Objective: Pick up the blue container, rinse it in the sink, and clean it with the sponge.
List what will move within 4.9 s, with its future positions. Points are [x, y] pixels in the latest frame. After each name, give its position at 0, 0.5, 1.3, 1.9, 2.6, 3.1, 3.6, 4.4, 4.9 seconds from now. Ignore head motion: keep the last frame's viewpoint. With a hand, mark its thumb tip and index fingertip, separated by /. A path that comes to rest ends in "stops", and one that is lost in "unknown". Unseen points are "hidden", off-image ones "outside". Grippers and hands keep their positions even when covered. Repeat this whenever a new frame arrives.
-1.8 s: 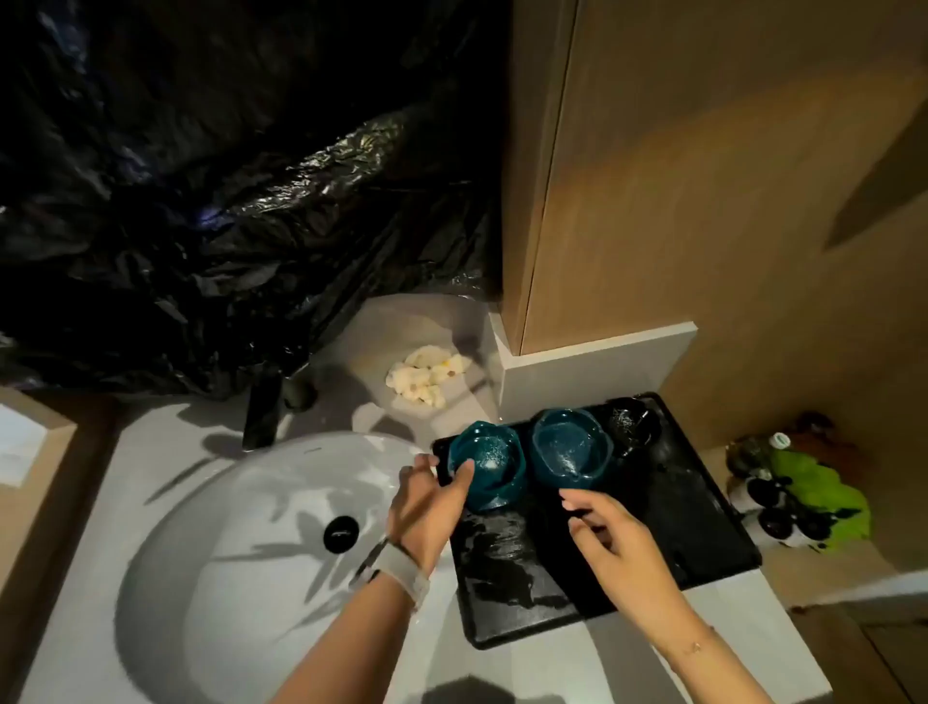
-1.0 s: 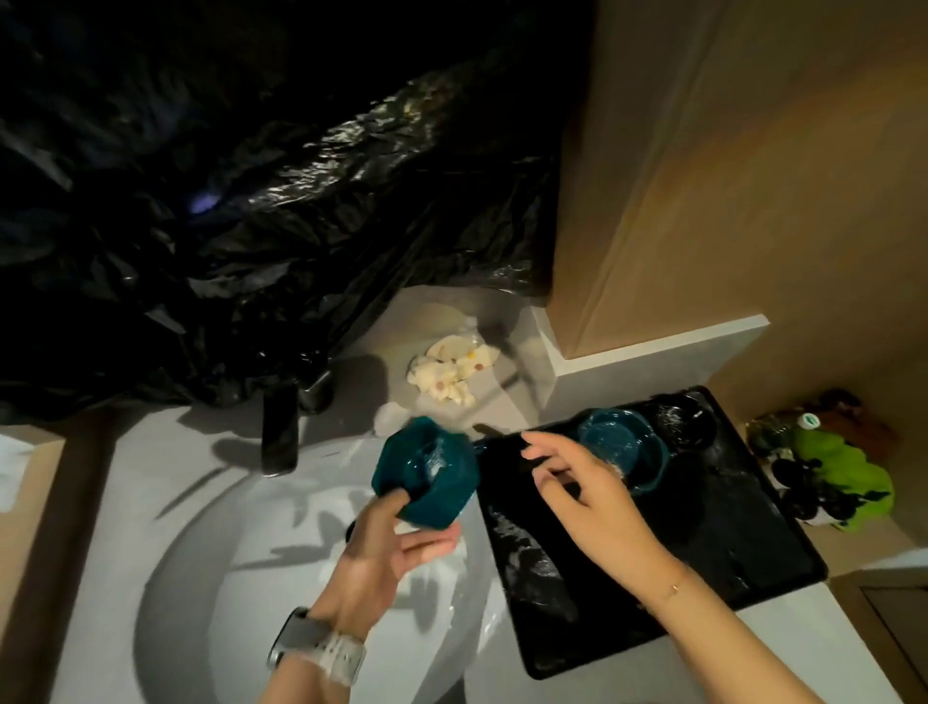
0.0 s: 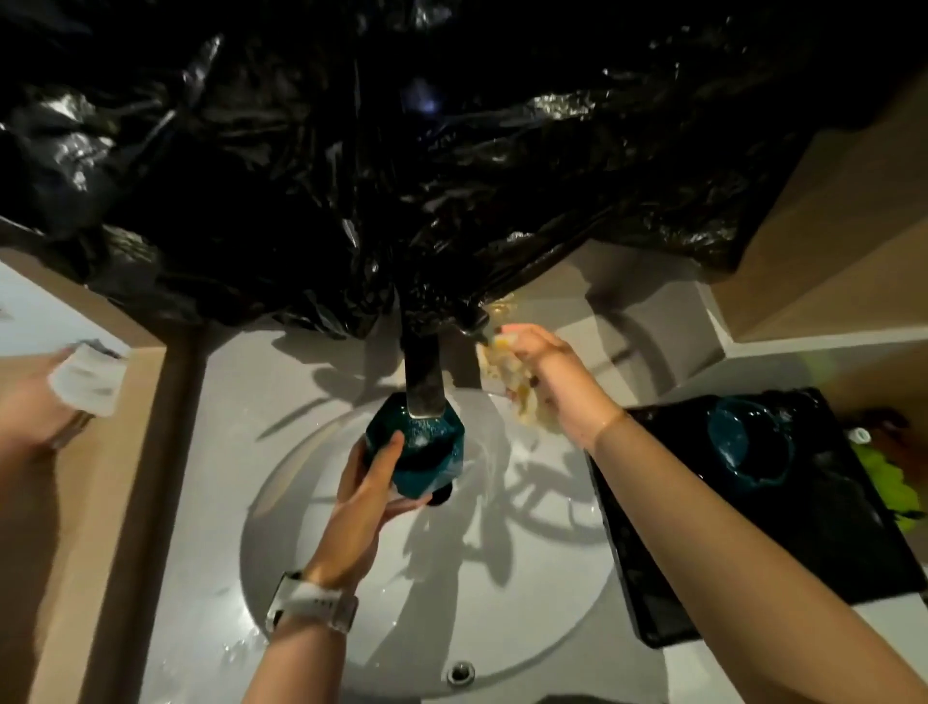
teal faceted container: [416, 444] [411, 437] [437, 451] [377, 445] [428, 461] [412, 466] [414, 463] [411, 462] [404, 469]
cream patterned sponge cloth: [513, 377] [468, 336] [542, 488] [519, 480] [433, 433] [420, 456] [425, 466] [409, 452] [406, 464]
left hand: [403, 442]/[403, 417] [395, 431]/[400, 413] [429, 451]/[425, 425] [379, 464]/[359, 404] [423, 428]/[421, 409] [403, 437]/[409, 417] [399, 438]/[406, 417] [391, 433]/[398, 414] [388, 443]/[397, 421]
right hand: [508, 343]/[496, 338] [455, 278]/[454, 319] [538, 451]/[551, 470] [530, 459]/[520, 458] [431, 438]/[422, 442] [413, 459]/[407, 463] [415, 470]/[420, 477] [405, 462]/[399, 456] [409, 474]/[398, 478]

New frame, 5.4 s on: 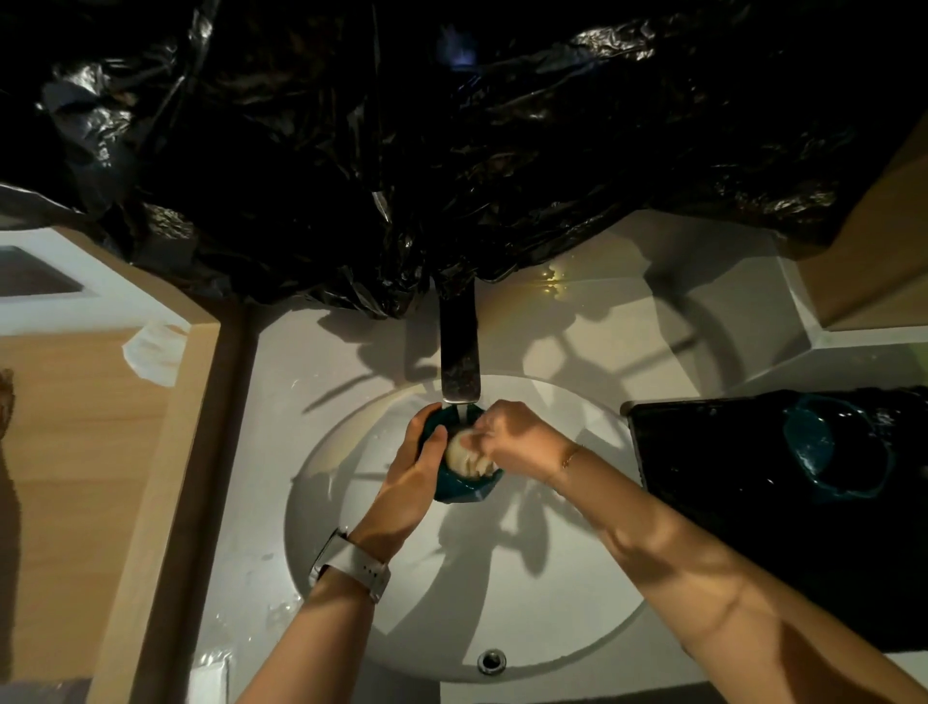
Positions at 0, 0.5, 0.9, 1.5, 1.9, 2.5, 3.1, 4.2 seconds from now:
teal faceted container: [460, 454] [458, 446] [474, 450] [453, 463] [451, 448] [455, 444] [455, 451] [482, 457]
cream patterned sponge cloth: [467, 454] [522, 424] [512, 423] [490, 446] [498, 469] [497, 433] [501, 444] [529, 464]
left hand: [441, 427]/[450, 405] [439, 424]/[439, 397] [458, 428]/[457, 403] [432, 447]/[425, 417] [433, 436]/[420, 403] [447, 431]/[437, 412] [437, 413]/[434, 429] [470, 488]/[461, 470]
right hand: [460, 438]/[474, 450] [555, 396]/[527, 410] [507, 399]/[515, 405] [470, 456]/[488, 422] [487, 432]/[483, 414] [468, 433]/[460, 426] [482, 423]/[477, 429] [487, 447]/[486, 453]

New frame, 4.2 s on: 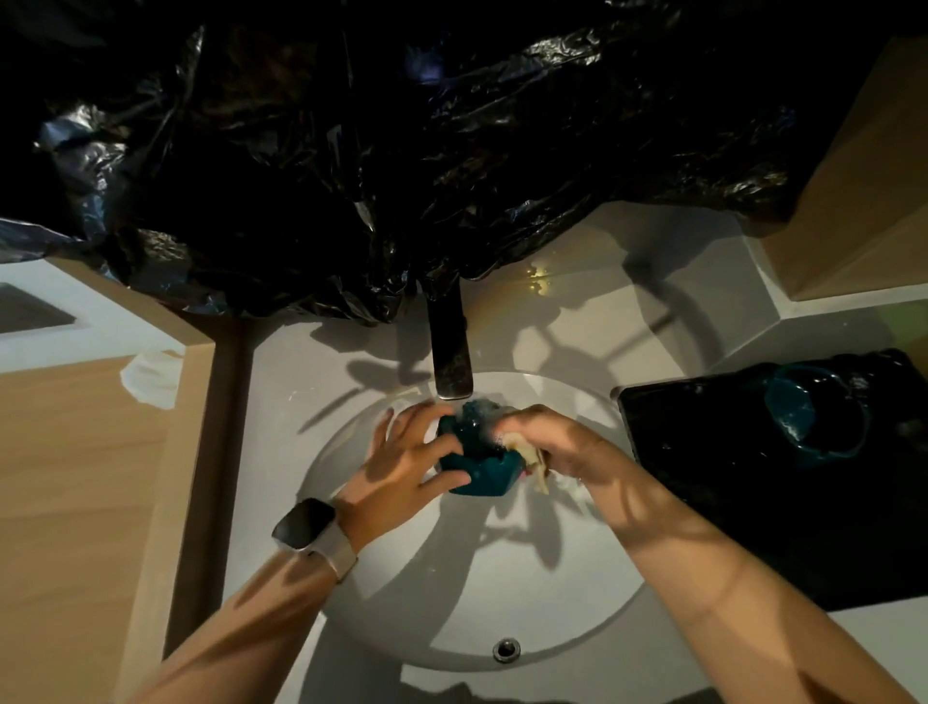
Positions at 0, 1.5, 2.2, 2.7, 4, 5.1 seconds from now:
teal faceted container: [480, 451] [432, 457] [441, 469] [437, 462] [451, 462] [444, 444]
cream patterned sponge cloth: [526, 454] [479, 434] [478, 431] [446, 429] [461, 416] [489, 405]
left hand: [471, 481]/[461, 465] [397, 399]/[415, 423] [395, 427]/[439, 439] [402, 427]/[446, 432] [446, 433]/[465, 431] [408, 407]/[444, 417]
right hand: [484, 441]/[484, 447] [464, 409]/[453, 420] [473, 412]/[455, 425] [445, 433]/[446, 442] [445, 413]/[445, 400] [480, 404]/[470, 399]

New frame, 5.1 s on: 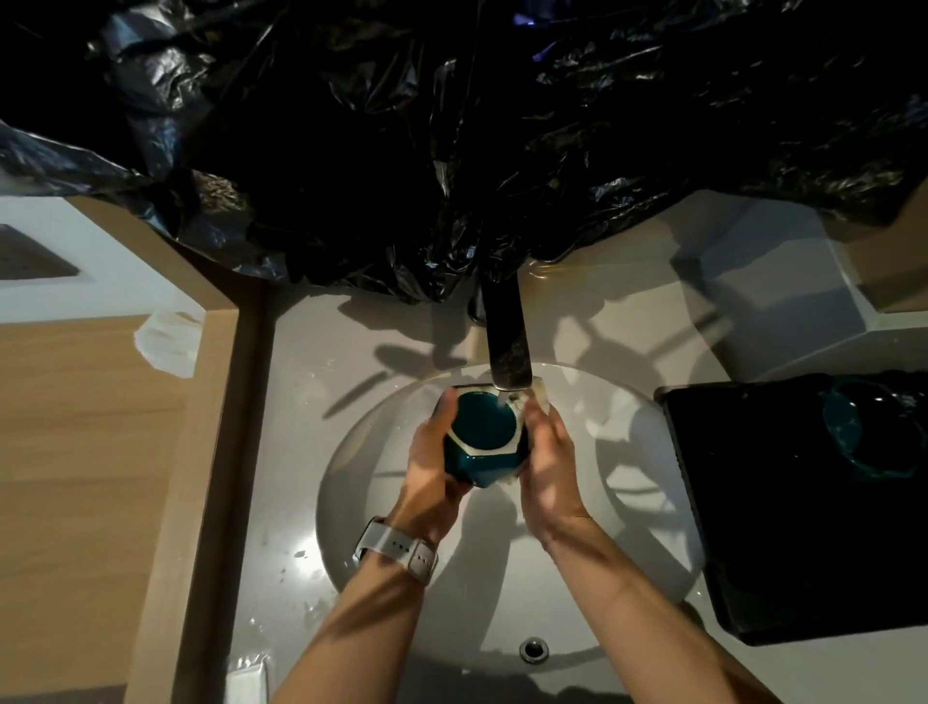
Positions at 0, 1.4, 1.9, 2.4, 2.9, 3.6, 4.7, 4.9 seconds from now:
cream patterned sponge cloth: [534, 398] [528, 414] [518, 412] [518, 418] [486, 443] [501, 411] [500, 439] [551, 407]
left hand: [451, 394]/[483, 406] [462, 422]/[484, 418] [491, 378]/[494, 408] [446, 389]/[499, 401] [455, 394]/[504, 407] [474, 391]/[522, 403] [458, 396]/[500, 409] [453, 405]/[493, 416]
right hand: [526, 396]/[511, 389] [501, 416]/[499, 411] [495, 399]/[490, 384] [507, 412]/[514, 421] [491, 448]/[484, 431] [500, 407]/[488, 412] [498, 432]/[503, 445] [565, 385]/[558, 388]

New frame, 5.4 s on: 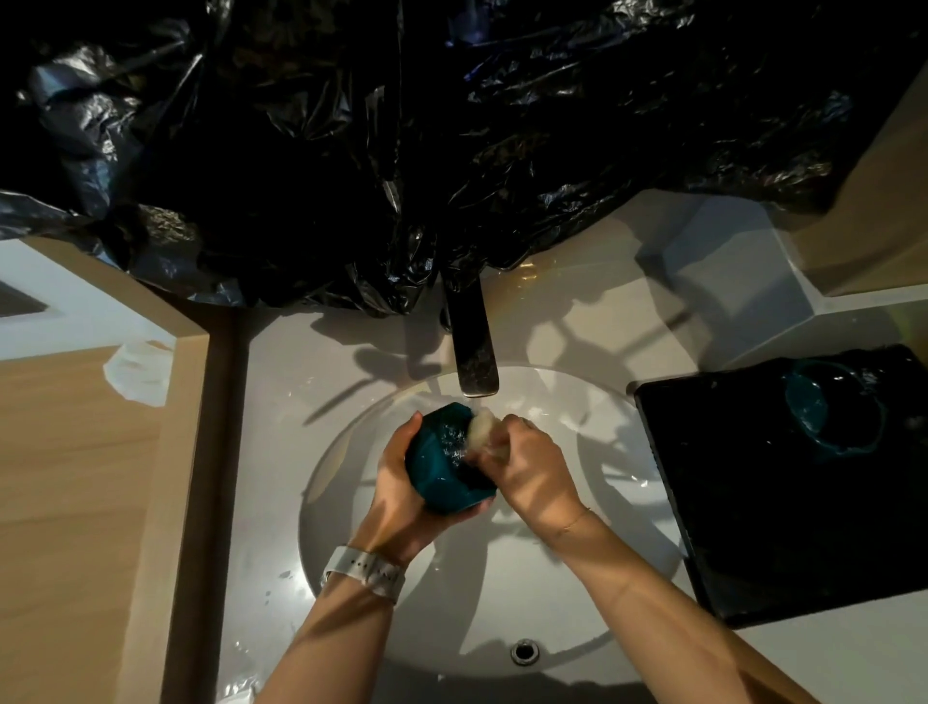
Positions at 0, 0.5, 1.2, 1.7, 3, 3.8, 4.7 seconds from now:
teal faceted container: [450, 459] [441, 453] [452, 460] [464, 460] [468, 458] [460, 456] [462, 440]
cream patterned sponge cloth: [486, 434] [472, 441] [483, 425] [493, 429] [506, 416] [493, 407] [496, 404]
left hand: [425, 417]/[469, 422] [414, 412]/[455, 411] [445, 410]/[442, 405] [450, 415]/[456, 419] [450, 414]/[456, 424] [446, 399]/[455, 419] [442, 390]/[448, 412]
right hand: [467, 450]/[491, 442] [456, 442]/[467, 462] [481, 428]/[490, 424] [478, 436]/[500, 440] [489, 411]/[481, 426] [463, 399]/[461, 409] [460, 399]/[460, 399]

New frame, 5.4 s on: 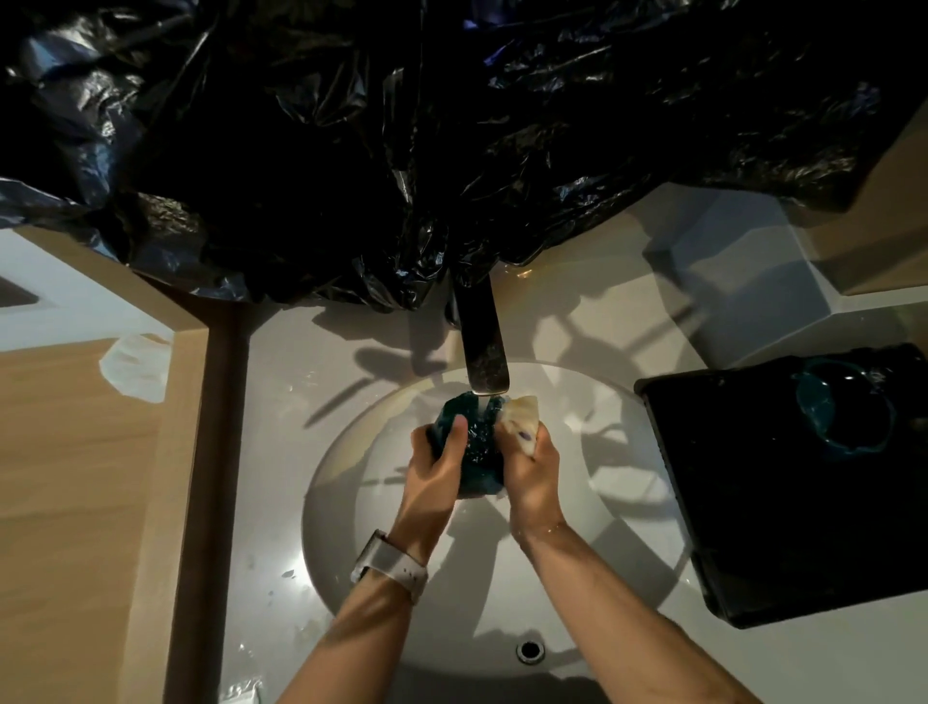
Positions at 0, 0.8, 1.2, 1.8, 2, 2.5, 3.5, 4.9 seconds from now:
teal faceted container: [470, 444] [485, 439] [481, 439] [468, 475] [464, 457] [467, 446] [476, 456] [462, 430]
cream patterned sponge cloth: [519, 421] [530, 402] [511, 418] [473, 420] [492, 409] [526, 428] [500, 421] [512, 436]
left hand: [464, 415]/[456, 424] [497, 417]/[493, 431] [466, 403]/[492, 409] [462, 437]/[482, 443] [438, 415]/[458, 421] [437, 419]/[480, 422] [442, 428]/[484, 424] [407, 422]/[450, 408]
right hand: [493, 422]/[497, 418] [514, 406]/[507, 405] [485, 435]/[495, 393] [451, 432]/[448, 418] [482, 400]/[473, 406] [514, 417]/[506, 417] [489, 418]/[483, 413] [518, 398]/[494, 396]

